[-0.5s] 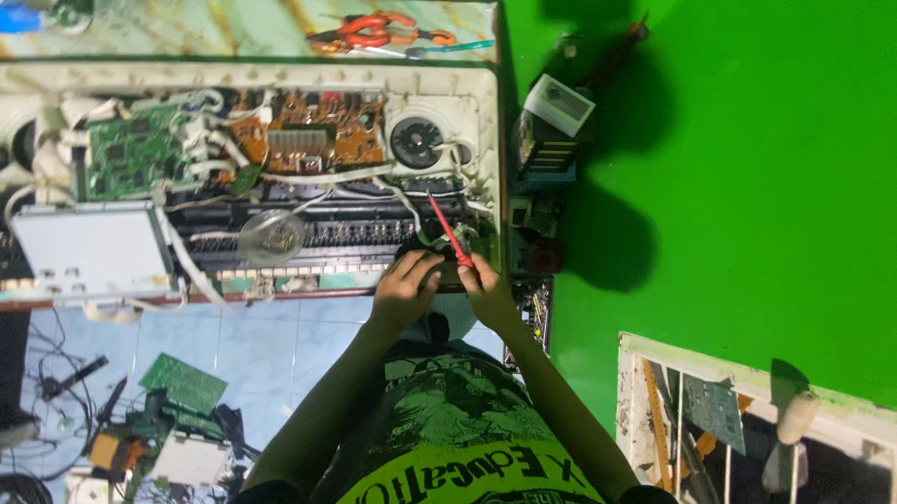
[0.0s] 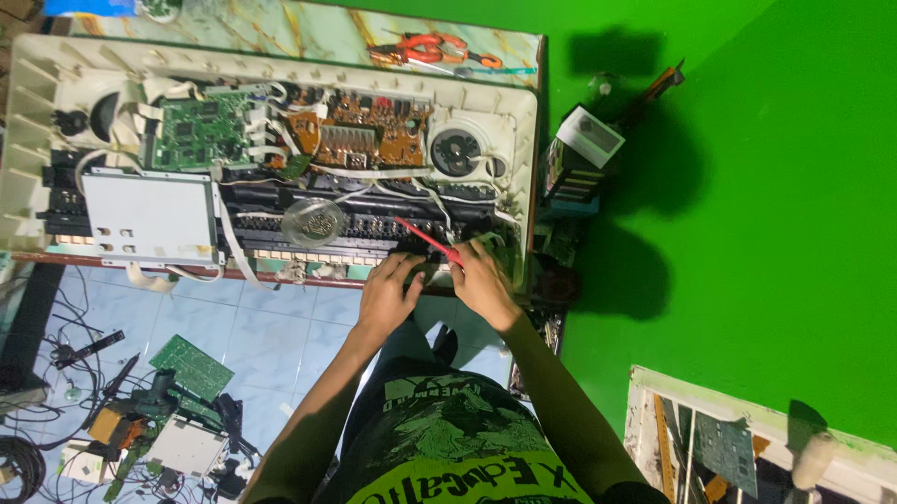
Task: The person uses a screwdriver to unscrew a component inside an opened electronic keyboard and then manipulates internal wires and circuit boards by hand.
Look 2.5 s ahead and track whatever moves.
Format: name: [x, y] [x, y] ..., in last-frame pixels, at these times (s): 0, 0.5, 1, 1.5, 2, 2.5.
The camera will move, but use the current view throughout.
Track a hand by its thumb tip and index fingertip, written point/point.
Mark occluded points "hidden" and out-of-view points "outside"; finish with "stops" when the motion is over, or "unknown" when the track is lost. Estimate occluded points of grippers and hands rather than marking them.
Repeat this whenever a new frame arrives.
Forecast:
red screwdriver: [435, 245] [433, 245] [445, 250] [457, 255] [469, 260] [469, 260]
left hand: [421, 276]/[422, 259] [415, 256]/[416, 240] [418, 249]/[421, 232] [414, 238]/[414, 222] [382, 234]/[381, 220] [337, 244]/[338, 230]
right hand: [453, 263]/[455, 249] [445, 259]/[446, 240] [442, 258]/[437, 242] [428, 246]/[427, 224] [401, 246]/[399, 222] [375, 251]/[376, 233]

